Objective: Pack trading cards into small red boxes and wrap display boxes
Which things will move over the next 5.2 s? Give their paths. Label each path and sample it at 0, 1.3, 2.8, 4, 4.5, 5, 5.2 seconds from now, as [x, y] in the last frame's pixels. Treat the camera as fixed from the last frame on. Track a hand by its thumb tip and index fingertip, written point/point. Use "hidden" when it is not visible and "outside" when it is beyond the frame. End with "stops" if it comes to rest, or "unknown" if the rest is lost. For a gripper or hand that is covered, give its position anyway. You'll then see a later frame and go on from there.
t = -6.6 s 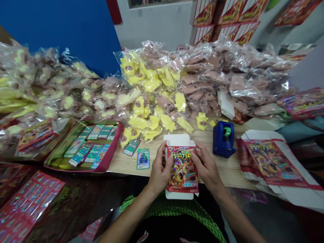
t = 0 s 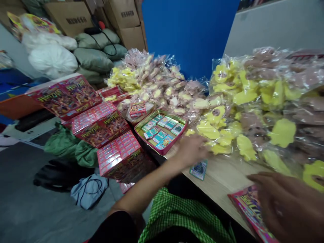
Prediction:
stack of blue trading cards: hidden hidden [156, 127] [197, 162] [199, 163] [203, 165] [203, 165]
stack of green trading cards: [199, 168] [197, 173] [219, 176] [218, 178] [216, 172] [222, 186] [222, 186]
pair of orange-backed trading cards: hidden hidden hidden hidden hidden [240, 162] [283, 182]
left hand: [209, 147]/[207, 144] [162, 146]/[166, 137] [156, 126]/[152, 121] [193, 174]/[201, 175] [195, 174]/[198, 175] [221, 158]/[213, 158] [263, 173]/[254, 169]
right hand: [251, 186]/[241, 180] [199, 184]/[195, 170] [220, 182]/[218, 170] [219, 192]/[210, 190] [222, 191]/[212, 185] [261, 171]/[258, 178] [304, 180]/[299, 191]

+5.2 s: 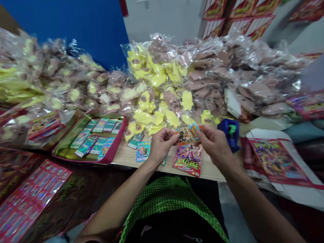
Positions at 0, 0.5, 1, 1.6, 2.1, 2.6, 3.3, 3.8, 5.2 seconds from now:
small red printed box: [188, 157] [200, 158] [200, 147] [202, 153] [202, 149] [200, 147] [201, 146] [201, 147] [204, 149]
pair of orange-backed trading cards: [188, 134] [215, 124] [213, 124] [201, 133] [198, 135] hidden hidden hidden hidden
left hand: [180, 134]/[176, 134] [194, 141]/[193, 140] [190, 139]/[193, 133] [190, 146]/[193, 146] [189, 147]/[181, 131] [189, 147]/[182, 132] [181, 139]/[178, 132] [183, 143]/[186, 140] [193, 159]/[201, 152]
right hand: [193, 128]/[195, 135] [231, 120]/[220, 109] [229, 125]/[219, 123] [220, 134]/[206, 132] [217, 146]/[211, 133] [212, 144]/[205, 140] [216, 146]/[208, 144] [215, 146]/[207, 140] [222, 160]/[209, 155]

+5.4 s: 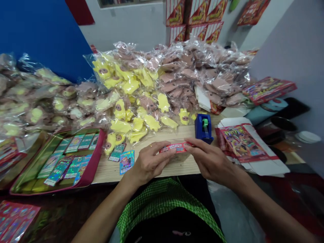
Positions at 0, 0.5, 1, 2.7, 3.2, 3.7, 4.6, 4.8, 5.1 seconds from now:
small red printed box: [175, 148] [182, 141] [181, 142] outside hidden hidden hidden hidden hidden
small red printed box: [242, 142] [242, 142] [242, 142] hidden hidden [175, 168] [176, 151] [174, 153] [173, 153]
left hand: [169, 156]/[174, 152] [176, 146]/[180, 143] [177, 147]/[181, 144] outside [136, 152]/[127, 142] [169, 204]/[163, 157] [165, 152]/[158, 133] [158, 153]/[160, 148] [156, 148]/[155, 141]
right hand: [199, 152]/[187, 148] [206, 135]/[206, 137] [208, 147]/[213, 155] unknown

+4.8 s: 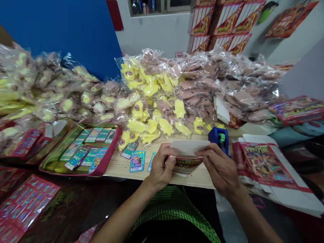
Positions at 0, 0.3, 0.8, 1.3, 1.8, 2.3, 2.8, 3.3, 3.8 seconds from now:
small red printed box: [186, 161] [185, 161] [187, 160] [185, 160] [193, 145] [197, 146] stops
left hand: [174, 158]/[178, 154] [174, 153]/[173, 146] [181, 155]/[178, 144] [179, 163]/[184, 158] [188, 150]/[194, 148] [192, 152]/[197, 149] [191, 151]/[197, 149] [194, 153]/[197, 149] [194, 151]/[202, 147]
right hand: [204, 157]/[194, 154] [204, 162]/[201, 153] [204, 159]/[198, 156] [204, 163]/[195, 163] [220, 150]/[222, 153] [224, 151]/[226, 153] [222, 159]/[227, 168] [203, 151]/[201, 138] [198, 149]/[204, 131]

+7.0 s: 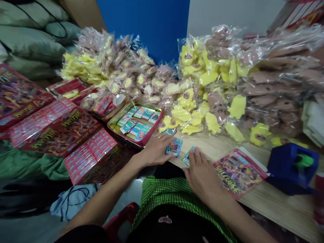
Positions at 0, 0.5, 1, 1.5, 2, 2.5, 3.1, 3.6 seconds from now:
small red printed box: [239, 171] [239, 171] [239, 171] [239, 171] [239, 171] [239, 171] [261, 155] [246, 157]
pair of orange-backed trading cards: hidden hidden hidden [175, 129] [185, 131] [261, 149] [300, 151] [271, 144]
left hand: [175, 155]/[178, 144] [166, 150]/[176, 148] unknown
right hand: [188, 166]/[189, 153] [192, 163]/[187, 162] [197, 156]/[190, 156] [213, 138]/[213, 142] [197, 157]/[195, 160] [278, 150]/[270, 149] outside/[319, 156] [305, 154]/[292, 154]

